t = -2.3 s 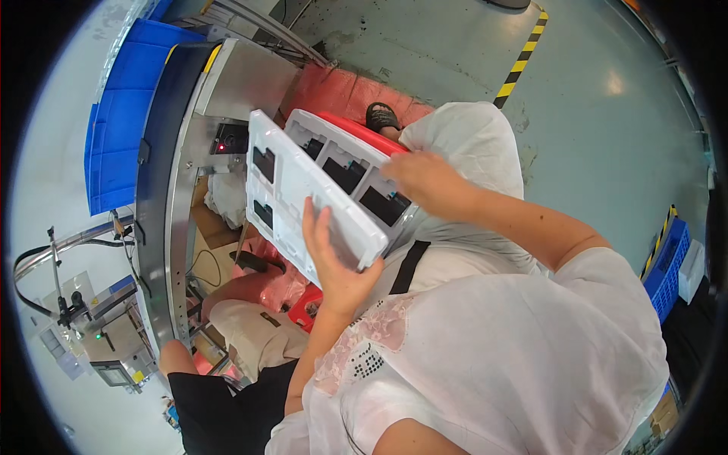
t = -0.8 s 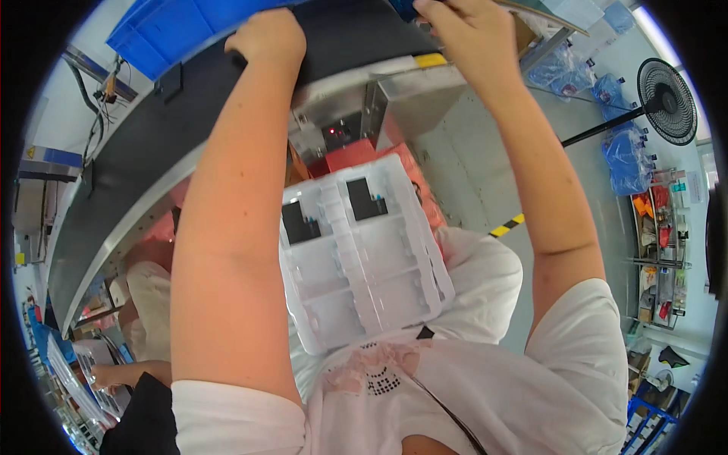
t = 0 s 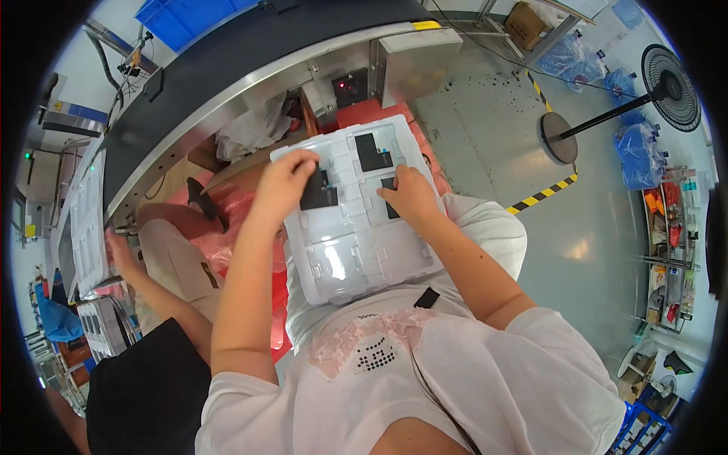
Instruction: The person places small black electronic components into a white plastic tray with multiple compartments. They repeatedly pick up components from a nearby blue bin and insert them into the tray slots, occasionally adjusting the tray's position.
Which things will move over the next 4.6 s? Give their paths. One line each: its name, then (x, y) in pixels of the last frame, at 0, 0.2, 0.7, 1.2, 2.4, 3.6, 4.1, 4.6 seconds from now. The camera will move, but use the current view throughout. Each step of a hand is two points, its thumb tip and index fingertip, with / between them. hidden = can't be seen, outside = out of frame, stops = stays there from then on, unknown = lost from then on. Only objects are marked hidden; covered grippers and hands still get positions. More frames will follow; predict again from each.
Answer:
white plastic compartment tray: (355, 214) (355, 214) (355, 214) (355, 214) (355, 214) (368, 205) (361, 228) hidden
white plastic compartment tray: (89, 222) (89, 222) (89, 222) (89, 222) (89, 222) (373, 47) (412, 136) (370, 217)
flat black electronic component: (316, 188) (324, 215) (331, 223) (331, 223) (331, 223) (331, 223) (331, 223) hidden
flat black electronic component: (154, 84) (154, 84) (154, 84) (274, 8) (336, 268) (362, 268) (362, 268) hidden
flat black electronic component: (281, 5) outside outside outside (408, 176) (425, 255) (425, 255) hidden
left hand: (311, 165)/(314, 162) (322, 195)/(322, 188) (292, 150)/(284, 142) (301, 7)/(278, 1) (322, 267)/(326, 246) (324, 253)/(307, 240) (319, 241)/(292, 231) (300, 221)/(294, 215)
right hand: (379, 192)/(398, 183) (387, 172)/(405, 187) outside outside (408, 179)/(393, 161) (442, 126)/(451, 78) (403, 237)/(392, 194) (386, 238)/(389, 209)

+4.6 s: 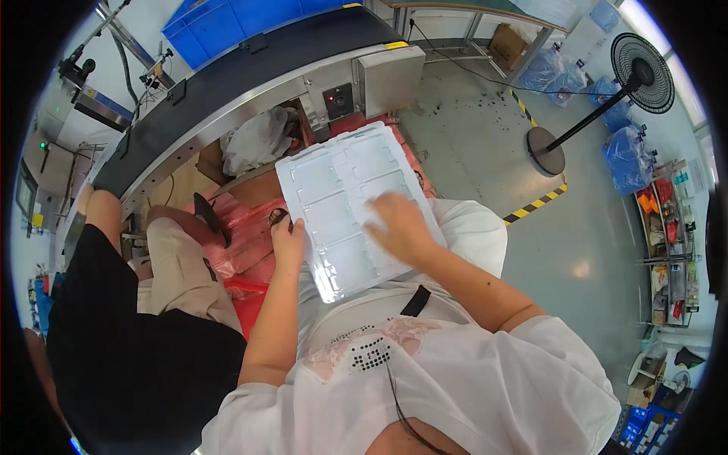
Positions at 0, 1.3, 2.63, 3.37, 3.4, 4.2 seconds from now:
flat black electronic component: (255, 44) (358, 5) (364, 159) stops
flat black electronic component: (177, 92) (292, 34) (313, 177) stops
flat black electronic component: (123, 144) (123, 144) (123, 144) (364, 164) (374, 177) (375, 198)
flat black electronic component: hidden (137, 126) hidden (297, 139) (299, 168) (331, 219)
left hand: (295, 220)/(290, 216) (291, 39)/(274, 40) (240, 61)/(226, 54) (276, 144)/(271, 126) (289, 168)/(287, 148) (333, 234)/(327, 213)
right hand: (368, 226)/(370, 199) (368, 14)/(384, 8) (308, 26)/(313, 16) (378, 157)/(365, 146) (384, 180)/(368, 171) (376, 232)/(374, 209)

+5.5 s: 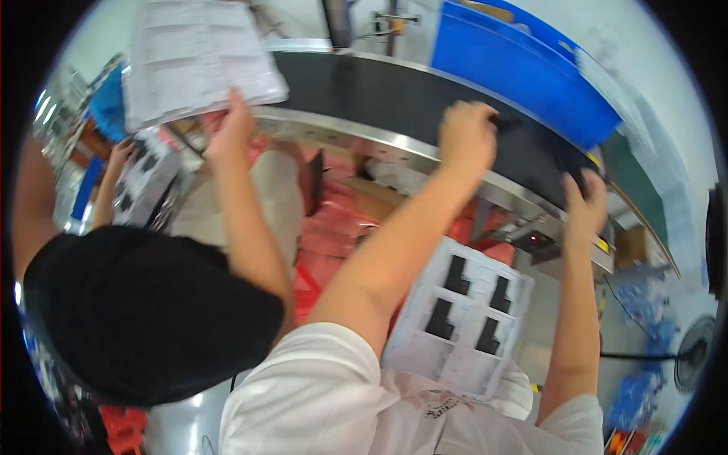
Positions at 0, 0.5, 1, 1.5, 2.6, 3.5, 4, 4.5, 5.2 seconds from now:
white plastic compartment tray: (199, 59) (199, 59) (199, 59) (331, 109) (479, 347) (462, 324) (480, 329) (400, 272) (429, 296)
flat black electronic component: (576, 173) (477, 372) (469, 366) (469, 368) (469, 368) (469, 368) (469, 368) (469, 368) hidden
flat black electronic component: (500, 121) (413, 353) (417, 350) (412, 349) (412, 349) (412, 349) (412, 349) (412, 349) hidden
left hand: (489, 125)/(488, 111) (414, 346)/(421, 334) (418, 344)/(421, 326) (274, 156)/(292, 151) (375, 335)/(370, 332) (397, 291)/(384, 280) (394, 292)/(389, 292) (357, 266)/(363, 268) (370, 275)/(362, 276)
right hand: (571, 176)/(579, 173) (481, 369)/(481, 354) (463, 381)/(468, 373) (472, 376)/(483, 368) (480, 370)/(493, 357) (485, 354)/(492, 343) (498, 366)/(506, 359) (484, 315)/(498, 297) (505, 357)/(512, 342)

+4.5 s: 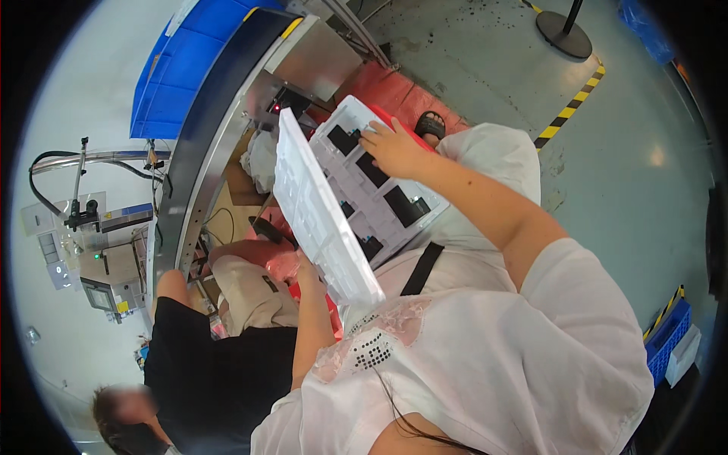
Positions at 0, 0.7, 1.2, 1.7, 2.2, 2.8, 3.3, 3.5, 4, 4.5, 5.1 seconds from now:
white plastic compartment tray: (318, 216) (352, 198) (364, 185) (352, 189) stops
flat black electronic component: hidden hidden (173, 119) (173, 119) (212, 67) (336, 137) (334, 142) stops
flat black electronic component: hidden hidden hidden (171, 155) (194, 109) (306, 183) (299, 183) stops
flat black electronic component: hidden hidden hidden (153, 205) (153, 205) (153, 205) (153, 205) (153, 205) (211, 66) (369, 157) (374, 165)
flat black electronic component: hidden hidden hidden hidden hidden (157, 207) (157, 207) (165, 184) (188, 128) (198, 105) (343, 210)
left hand: (298, 249)/(310, 242) (304, 244)/(313, 246) (320, 229)/(331, 231) (220, 192)/(220, 187) (203, 109)/(194, 120) (301, 179)/(295, 168) (299, 179)/(282, 168) (172, 156)/(166, 155) (197, 123)/(194, 136) (208, 105)/(202, 101) (340, 208)/(328, 192)
right hand: (373, 160)/(361, 139) (408, 164)/(410, 142) (413, 156)/(421, 149) (309, 75)/(325, 70) (239, 39)/(238, 32) (349, 133)/(332, 120) (293, 135)/(290, 125) (207, 97)/(210, 87) (235, 56)/(240, 42) (381, 151)/(369, 152) (394, 203)/(383, 184)

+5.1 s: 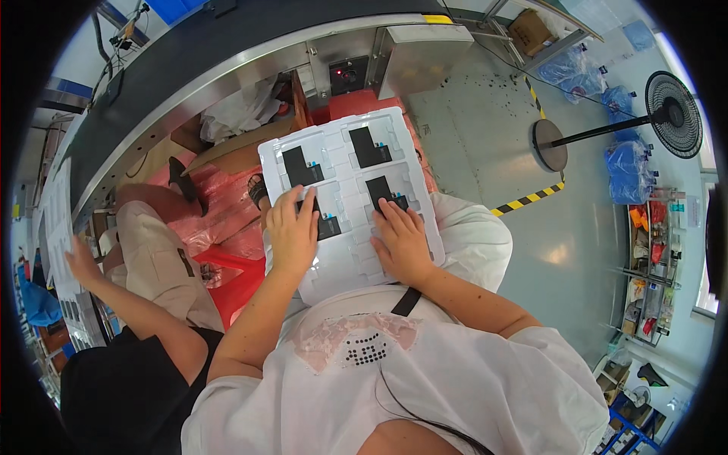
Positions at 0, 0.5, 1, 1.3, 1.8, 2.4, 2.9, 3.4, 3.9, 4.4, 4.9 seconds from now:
white plastic compartment tray: (57, 227) (57, 227) (57, 227) (57, 227) (57, 227) (164, 99) (312, 213) (348, 205) (342, 204) (344, 210) (344, 210)
flat black electronic component: (224, 6) (224, 6) outside (338, 26) (393, 251) (393, 248) hidden hidden hidden hidden hidden
flat black electronic component: (111, 90) (111, 90) (199, 10) (267, 87) (326, 275) (323, 272) hidden hidden hidden hidden hidden
flat black electronic component: hidden hidden hidden hidden hidden hidden hidden hidden (129, 36) (129, 36) outside
flat black electronic component: hidden hidden hidden hidden hidden hidden hidden hidden (76, 128) (76, 128) (148, 47)
left hand: (314, 215)/(313, 192) (156, 44)/(126, 55) (201, 20)/(191, 24) (240, 103)/(238, 74) (324, 274)/(324, 258) (127, 175)/(147, 148) (230, 249)/(238, 244) (274, 230)/(278, 229) (330, 255)/(310, 222) (287, 196)/(267, 163) (155, 54)/(137, 67)
right hand: (377, 238)/(377, 215) (268, 147)/(244, 129) outside (364, 34)/(365, 18) (402, 266)/(394, 248) (402, 273)/(411, 248) (428, 230)/(439, 210) (407, 201)/(418, 193) (406, 222)/(425, 199) (210, 1)/outside outside

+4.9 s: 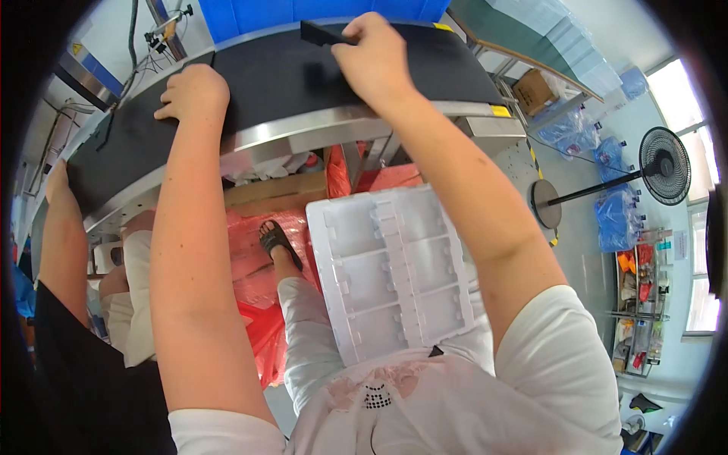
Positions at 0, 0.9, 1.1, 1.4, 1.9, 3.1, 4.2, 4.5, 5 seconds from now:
flat black electronic component: (324, 34) (411, 218) (412, 218) (410, 217) (414, 220) stops
flat black electronic component: (201, 61) (352, 230) (358, 229) (354, 225) (353, 230) stops
flat black electronic component: (102, 132) (102, 132) (102, 132) (102, 132) (102, 132) (431, 262) (432, 270) stops
flat black electronic component: hidden (114, 142) (114, 142) (114, 142) (114, 142) (328, 68) (369, 284) stops
flat black electronic component: hidden hidden hidden hidden (90, 149) (90, 149) hidden hidden (422, 115)
flat black electronic component: hidden hidden hidden hidden hidden hidden (207, 93) (256, 89) (316, 90)
left hand: (209, 73)/(184, 81) (334, 215)/(332, 190) (350, 218)/(331, 195) (354, 243)/(334, 210) (348, 253)/(346, 226) (329, 68)/(311, 47) (360, 239)/(347, 211) (243, 34)/(190, 28) (304, 89)/(286, 70)
right hand: (335, 46)/(346, 32) (405, 246)/(408, 222) (407, 246)/(408, 222) (406, 245)/(406, 221) (414, 239)/(418, 218) (434, 261)/(420, 249) (415, 134)/(422, 119) (336, 29)/(364, 28) (459, 115)/(461, 106)

